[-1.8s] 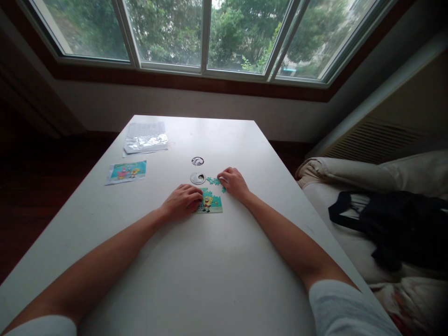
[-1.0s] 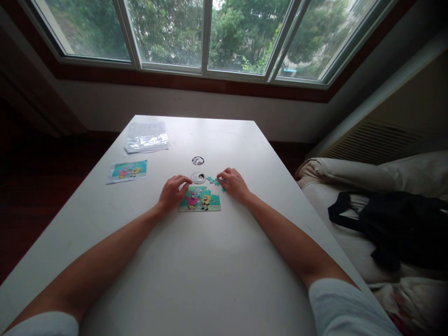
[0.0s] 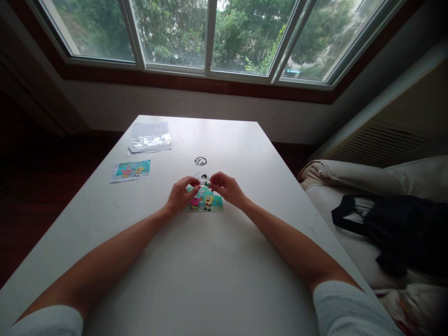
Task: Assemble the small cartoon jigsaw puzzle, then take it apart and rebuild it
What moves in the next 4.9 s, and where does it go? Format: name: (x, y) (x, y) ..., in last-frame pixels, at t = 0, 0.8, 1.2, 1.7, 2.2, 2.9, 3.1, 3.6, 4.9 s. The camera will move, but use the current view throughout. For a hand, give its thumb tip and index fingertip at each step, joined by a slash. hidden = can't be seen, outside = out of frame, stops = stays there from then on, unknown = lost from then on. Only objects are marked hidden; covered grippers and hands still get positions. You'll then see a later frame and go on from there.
small teal jigsaw piece: (209, 184) (188, 180) (185, 189) (185, 190) (186, 190) (185, 192) (185, 192) (185, 192) hidden
left hand: (200, 186)/(200, 185) (187, 179)/(187, 178) (185, 187)/(185, 186) (186, 187)/(187, 187) (186, 186)/(186, 186) (185, 184)/(186, 184) (184, 186)/(186, 186) stops
right hand: (209, 186)/(212, 183) (208, 193)/(204, 191) (206, 202)/(201, 197) (206, 202)/(201, 196) (206, 203)/(202, 196) (206, 203)/(202, 196) (210, 192)/(208, 191) (223, 180)/(220, 180) (225, 183)/(222, 182)

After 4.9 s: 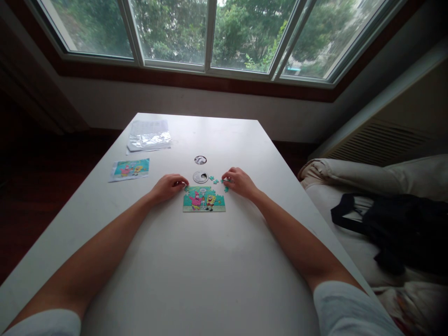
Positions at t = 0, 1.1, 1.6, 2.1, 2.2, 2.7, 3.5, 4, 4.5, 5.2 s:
small teal jigsaw piece: (211, 177) (216, 181) (214, 180) (205, 186) (204, 186) (191, 181) (187, 189) (187, 189) (189, 189) hidden
left hand: (184, 185)/(188, 186) (184, 184)/(188, 185) (185, 183)/(189, 184) (201, 188)/(202, 189) (202, 188)/(202, 189) (192, 181)/(191, 182) (186, 190)/(186, 191) (186, 191)/(185, 192) (190, 190)/(190, 190) (185, 187)/(185, 180)
right hand: (225, 182)/(222, 181) (217, 185)/(215, 184) (218, 180)/(213, 178) (207, 187)/(207, 183) (206, 188)/(207, 185) (208, 187)/(206, 187) (205, 199)/(203, 196) (205, 200)/(203, 196) (206, 199)/(203, 196) (234, 188)/(235, 186)

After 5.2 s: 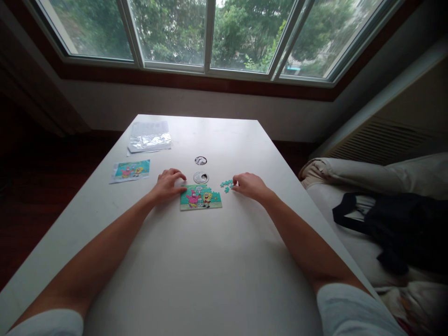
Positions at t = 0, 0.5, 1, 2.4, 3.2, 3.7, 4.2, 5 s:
partly assembled cartoon jigsaw puzzle: (201, 198) (200, 198) (199, 198) (207, 199) stops
small teal jigsaw piece: (232, 185) (227, 184) (224, 184) (224, 184) (213, 186) (212, 188) stops
left hand: (186, 188)/(186, 181) (185, 187)/(185, 177) (184, 187)/(185, 177) (201, 202)/(206, 197) (205, 214)/(215, 204) (205, 213)/(215, 204) (205, 213)/(214, 203) (203, 211)/(211, 201)
right hand: (235, 188)/(236, 187) (229, 188)/(228, 187) (227, 189)/(223, 186) (226, 189)/(225, 186) (216, 188)/(213, 187) (215, 188)/(213, 189) (214, 188)/(213, 190) (233, 176)/(230, 177)

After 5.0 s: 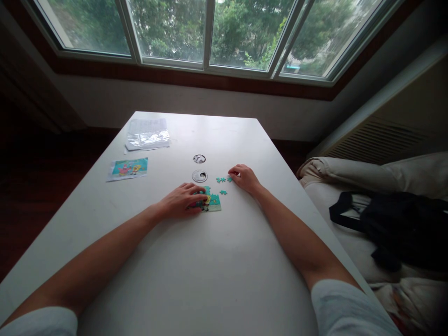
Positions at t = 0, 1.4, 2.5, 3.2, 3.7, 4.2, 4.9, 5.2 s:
small teal jigsaw piece: (223, 192) (222, 190) (212, 187) stops
right hand: (232, 174)/(229, 175) (225, 194)/(225, 190) (213, 186)/(213, 186) (213, 187)/(214, 187) (213, 188)/(215, 188) (218, 183)/(218, 184) (227, 178)/(230, 177) (228, 180)/(228, 178)

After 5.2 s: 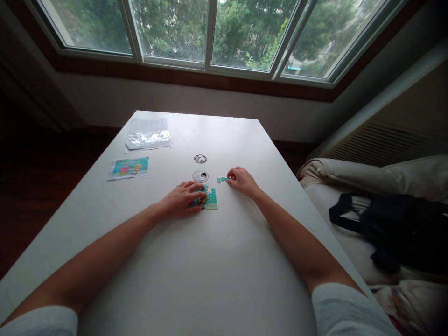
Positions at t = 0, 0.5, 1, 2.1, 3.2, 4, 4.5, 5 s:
small teal jigsaw piece: (228, 178) (216, 183) (214, 187) (214, 188) (214, 188) hidden hidden hidden
small teal jigsaw piece: (218, 180) (218, 180) (218, 180) (218, 180) (219, 181) (211, 187) stops
right hand: (229, 180)/(229, 179) (219, 183)/(217, 182) (216, 187)/(214, 187) (225, 178)/(222, 176) (219, 185)/(219, 182) (212, 186)/(211, 187) (212, 185)/(210, 185) (211, 189)/(210, 187)

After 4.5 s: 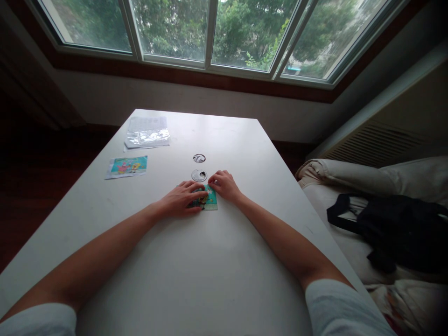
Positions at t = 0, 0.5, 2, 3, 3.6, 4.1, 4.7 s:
small teal jigsaw piece: hidden hidden (222, 182) (213, 186) (210, 189) stops
right hand: (210, 184)/(209, 184) (209, 188)/(208, 186) (220, 183)/(223, 181) (215, 187)/(215, 186) (211, 190)/(210, 190) stops

